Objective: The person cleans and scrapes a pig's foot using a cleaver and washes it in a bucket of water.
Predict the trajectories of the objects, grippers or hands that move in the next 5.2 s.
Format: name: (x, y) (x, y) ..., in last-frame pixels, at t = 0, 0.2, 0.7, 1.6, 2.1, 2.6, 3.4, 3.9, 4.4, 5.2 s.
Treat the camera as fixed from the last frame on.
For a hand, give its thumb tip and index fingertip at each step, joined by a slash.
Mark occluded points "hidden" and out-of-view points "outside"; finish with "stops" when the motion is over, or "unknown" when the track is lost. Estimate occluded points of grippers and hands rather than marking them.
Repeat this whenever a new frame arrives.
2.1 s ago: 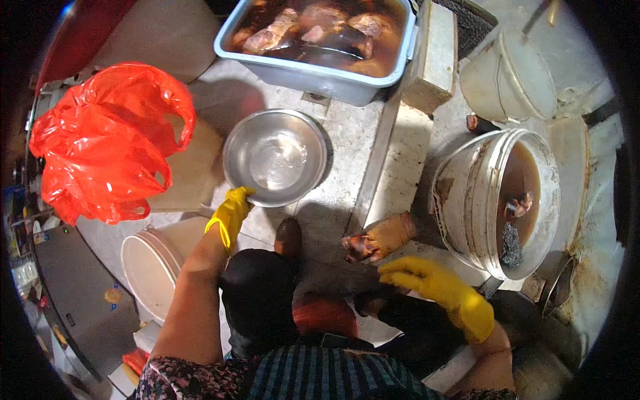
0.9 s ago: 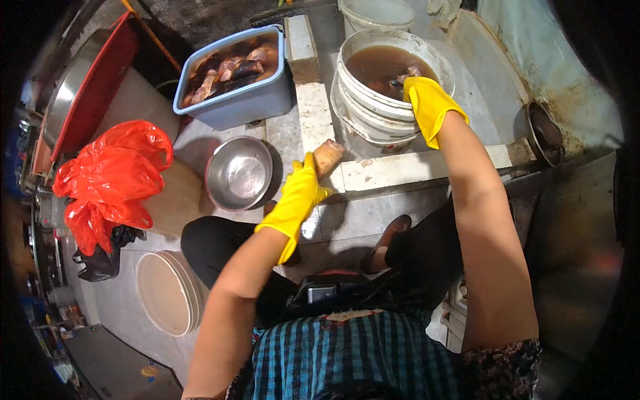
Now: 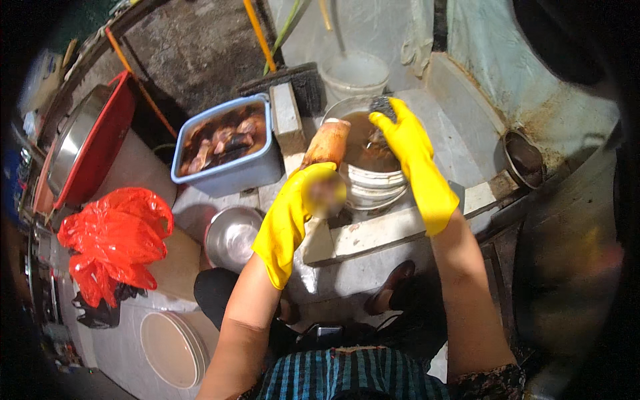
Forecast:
pig's foot: (326, 160) (339, 158) (326, 157) (333, 148) (329, 147) (331, 150) (326, 150) (339, 142) (336, 144) (331, 147)
steel wool scrubber: (382, 108) (351, 139) (333, 128) (335, 127) (336, 127) hidden hidden hidden (323, 132) (330, 131)
left hand: (325, 169)/(329, 165) (342, 159)/(346, 155) (340, 151)/(345, 145) (340, 165)/(340, 159) (347, 160)/(340, 148) (350, 163)/(342, 160) (327, 157)/(316, 132) (322, 167)/(312, 144) (321, 168)/(312, 151) (332, 173)/(319, 152)
right hand: (374, 118)/(389, 103) (347, 143)/(354, 120) (337, 131)/(339, 112) (378, 149)/(389, 140) (334, 134)/(339, 119) (340, 132)/(343, 115) (339, 123)/(339, 109) (381, 136)/(390, 126) (326, 140)/(332, 125) (337, 136)/(344, 120)

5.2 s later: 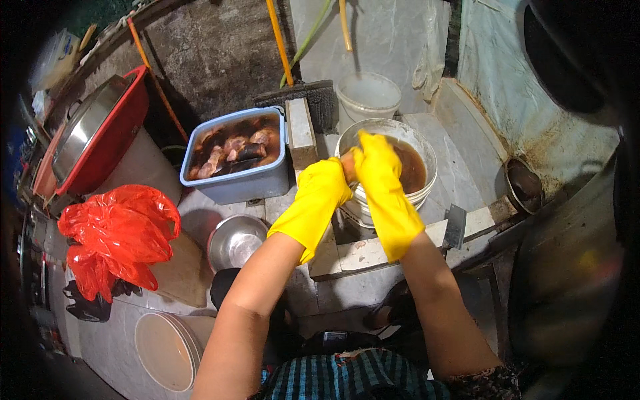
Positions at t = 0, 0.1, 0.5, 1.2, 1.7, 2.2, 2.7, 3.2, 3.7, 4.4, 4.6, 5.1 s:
pig's foot: (347, 166) (348, 166) (352, 164) (355, 165) (352, 169) (378, 184) (376, 180) (354, 161) (357, 162) (353, 173) (360, 163) (364, 159)
steel wool scrubber: (347, 150) (348, 150) hidden hidden hidden (382, 154) (391, 155) (382, 158) (392, 163) (353, 150) (372, 135) (389, 133)
left hand: (347, 191)/(335, 170) (340, 191)/(327, 171) (351, 188)/(343, 180) (364, 183)/(357, 182) (364, 192)/(356, 182) (348, 186)/(373, 159) (358, 168)/(350, 138) (377, 177)/(355, 161) (348, 193)/(323, 168) (355, 167)/(341, 166) (366, 183)/(347, 166) (367, 187)/(348, 162)
right hand: (353, 155)/(360, 141) (341, 161)/(346, 144) (392, 168)/(399, 161) (356, 141)/(360, 127) (364, 147)/(367, 132) (376, 151)/(378, 139) (388, 157)/(399, 148) (383, 156)/(389, 151) (374, 173)/(378, 162) (353, 157)/(360, 139) (369, 138)/(376, 127) (384, 135)/(394, 126)

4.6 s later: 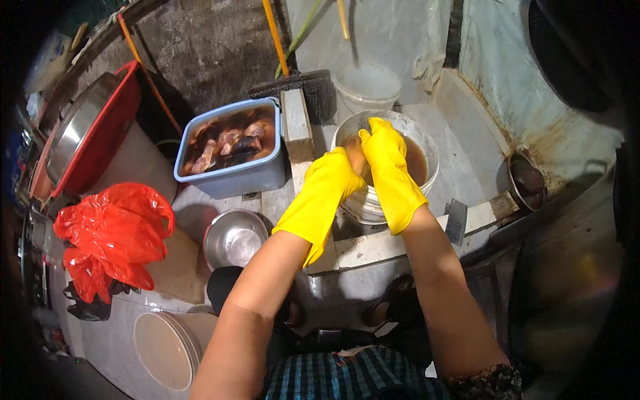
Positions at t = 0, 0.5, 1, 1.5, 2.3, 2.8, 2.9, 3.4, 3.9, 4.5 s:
pig's foot: (353, 158) (358, 154) (352, 154) (347, 170) (354, 158) (350, 161) (350, 162) (347, 166) (345, 163) (356, 158)
steel wool scrubber: (366, 128) (384, 125) (381, 144) (351, 146) (398, 126) (364, 141) (382, 147) (360, 141) (372, 132) (384, 123)
left hand: (360, 179)/(340, 161) (361, 183)/(340, 157) (357, 178)/(342, 172) (357, 171)/(350, 170) (360, 189)/(342, 165) (349, 166)/(341, 149) (369, 175)/(360, 144) (350, 187)/(335, 165) (349, 157)/(333, 158) (354, 191)/(336, 156)
right hand: (362, 131)/(371, 119) (379, 127)/(390, 118) (378, 150)/(390, 134) (354, 158)/(355, 136) (396, 132)/(406, 123) (368, 147)/(380, 127) (380, 153)/(390, 137) (360, 151)/(367, 134) (351, 151)/(358, 134) (382, 128)/(391, 115)

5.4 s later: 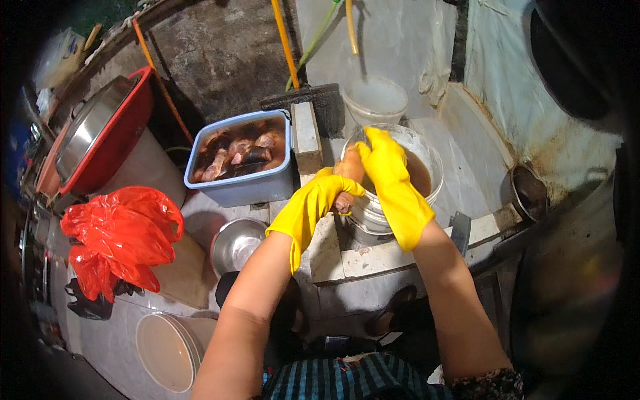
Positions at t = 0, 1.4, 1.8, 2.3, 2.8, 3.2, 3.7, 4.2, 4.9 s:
pig's foot: (349, 174) (341, 175) (343, 176) (343, 175) (336, 177) (349, 184) (355, 173) (345, 198) (362, 171)
steel wool scrubber: (361, 139) (384, 157) (369, 143) (368, 144) (392, 161) (369, 144) (394, 147) (356, 165) (372, 143)
left hand: (357, 191)/(348, 183) (348, 188)/(340, 186) (350, 198)/(341, 189) (342, 203)/(325, 178) (334, 186)/(339, 184) (351, 193)/(356, 193) (351, 198)/(334, 171) (366, 195)/(352, 185) (367, 196)/(356, 168)
right hand: (361, 145)/(368, 129) (381, 164)/(387, 153) (363, 146)/(376, 136) (364, 147)/(373, 136) (388, 169)/(398, 155) (369, 144)/(378, 131) (390, 155)/(399, 140) (358, 171)/(360, 152) (373, 146)/(382, 132)

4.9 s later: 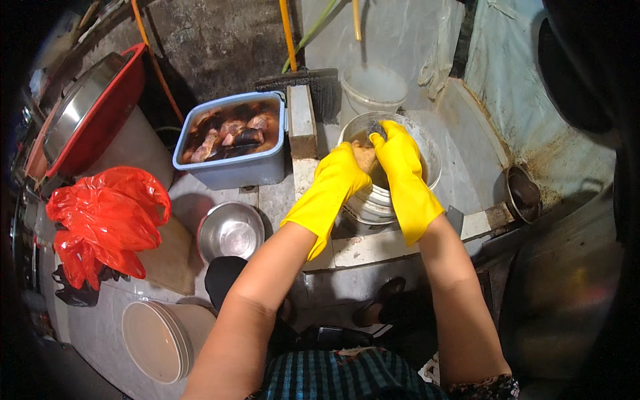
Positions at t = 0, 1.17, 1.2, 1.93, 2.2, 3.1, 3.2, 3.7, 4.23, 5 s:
pig's foot: (363, 159) (358, 162) (357, 163) (368, 170) (374, 161) (380, 165) (376, 164) (371, 163) (371, 170) (363, 164)
steel wool scrubber: (375, 132) (410, 121) (415, 126) (371, 147) (387, 135) (393, 139) (399, 138) (402, 150) (394, 146) (373, 126)
left hand: (367, 185)/(357, 155) (362, 184)/(345, 151) (363, 185)/(345, 151) (371, 188)/(355, 156) (369, 187)/(357, 157) (369, 188)/(362, 153) (366, 189)/(359, 153) (368, 189)/(351, 147) (383, 192)/(368, 162) (359, 189)/(353, 148)
right hand: (376, 135)/(386, 121) (404, 123)/(415, 115) (406, 132)/(416, 124) (373, 155)/(380, 136) (387, 143)/(395, 128) (392, 149)/(401, 136) (396, 145)/(406, 134) (402, 156)/(408, 149) (391, 155)/(397, 135) (374, 133)/(379, 118)

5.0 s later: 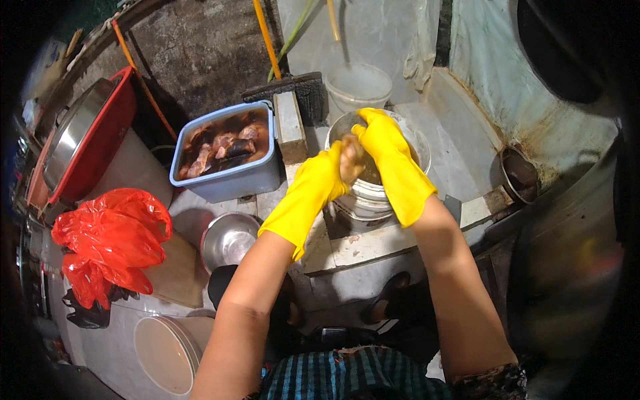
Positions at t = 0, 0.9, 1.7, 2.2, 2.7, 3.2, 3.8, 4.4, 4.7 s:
pig's foot: (350, 162) (356, 161) (357, 154) (355, 161) (350, 152) (343, 150) (322, 171) (324, 193) (318, 183)
steel wool scrubber: (357, 124) (356, 137) (365, 125) (365, 136) (381, 235) stops
metal cleaver: (453, 208) (453, 208) (453, 208) (453, 208) (453, 208) (453, 208) (450, 208) (401, 303) (362, 216)
left hand: (349, 187)/(339, 147) (358, 177)/(338, 148) (353, 181)/(339, 147) (356, 176)/(343, 149) (358, 177)/(336, 152) (356, 181)/(332, 152) (348, 191)/(339, 173) (332, 232)/(337, 193) (326, 219)/(335, 182)
right hand: (358, 130)/(362, 115) (357, 148)/(365, 130) (367, 133)/(376, 114) (369, 137)/(377, 121) (380, 241)/(380, 219) (392, 233)/(403, 211) (451, 220)/(457, 222) (393, 221)/(390, 211) (380, 216)/(379, 207)

